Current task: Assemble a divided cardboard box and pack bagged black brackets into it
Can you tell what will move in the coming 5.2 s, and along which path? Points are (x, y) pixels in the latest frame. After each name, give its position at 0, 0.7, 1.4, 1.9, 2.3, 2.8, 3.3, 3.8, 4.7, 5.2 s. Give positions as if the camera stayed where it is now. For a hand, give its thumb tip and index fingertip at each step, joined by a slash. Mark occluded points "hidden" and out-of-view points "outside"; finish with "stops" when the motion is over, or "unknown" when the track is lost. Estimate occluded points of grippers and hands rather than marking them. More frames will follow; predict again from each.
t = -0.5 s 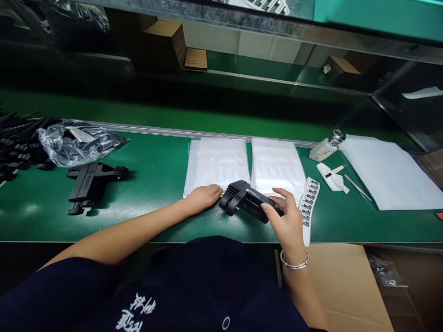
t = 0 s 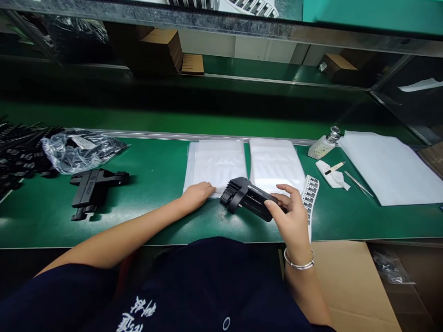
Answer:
black plastic bracket: (251, 198) (276, 212) (231, 211) (216, 198) (222, 222) (280, 247) outside (390, 268) (381, 266) (377, 266)
clear plastic bag: (218, 167) (218, 167) (212, 171) (220, 208) (235, 222) (282, 250) outside (397, 271) (385, 267) (380, 266)
right hand: (267, 201)/(277, 187) (281, 203)/(274, 191) (245, 216)/(253, 199) (231, 208)/(227, 195) (235, 226)/(223, 216) (274, 245)/(274, 225) outside (415, 277)/(413, 280) unknown

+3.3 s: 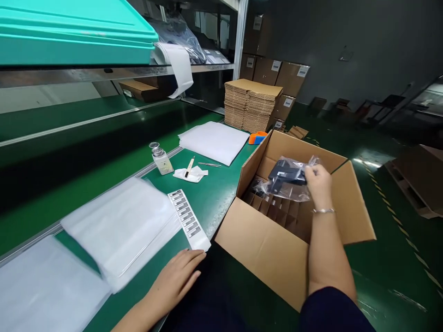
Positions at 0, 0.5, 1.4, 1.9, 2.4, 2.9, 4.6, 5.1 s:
black plastic bracket: (289, 175) (263, 187) (263, 189) (263, 190) (273, 182) (297, 178) (269, 184) (274, 182)
clear plastic bag: (291, 179) (263, 187) (263, 188) (262, 189) (272, 181) (296, 177) (268, 184) (273, 182)
left hand: (197, 273)/(206, 258) (196, 269)/(207, 251) (196, 264)/(203, 254) (196, 261)/(203, 253) (195, 259)/(203, 253) stops
right hand: (305, 170)/(303, 174) (269, 182)/(270, 183) unknown

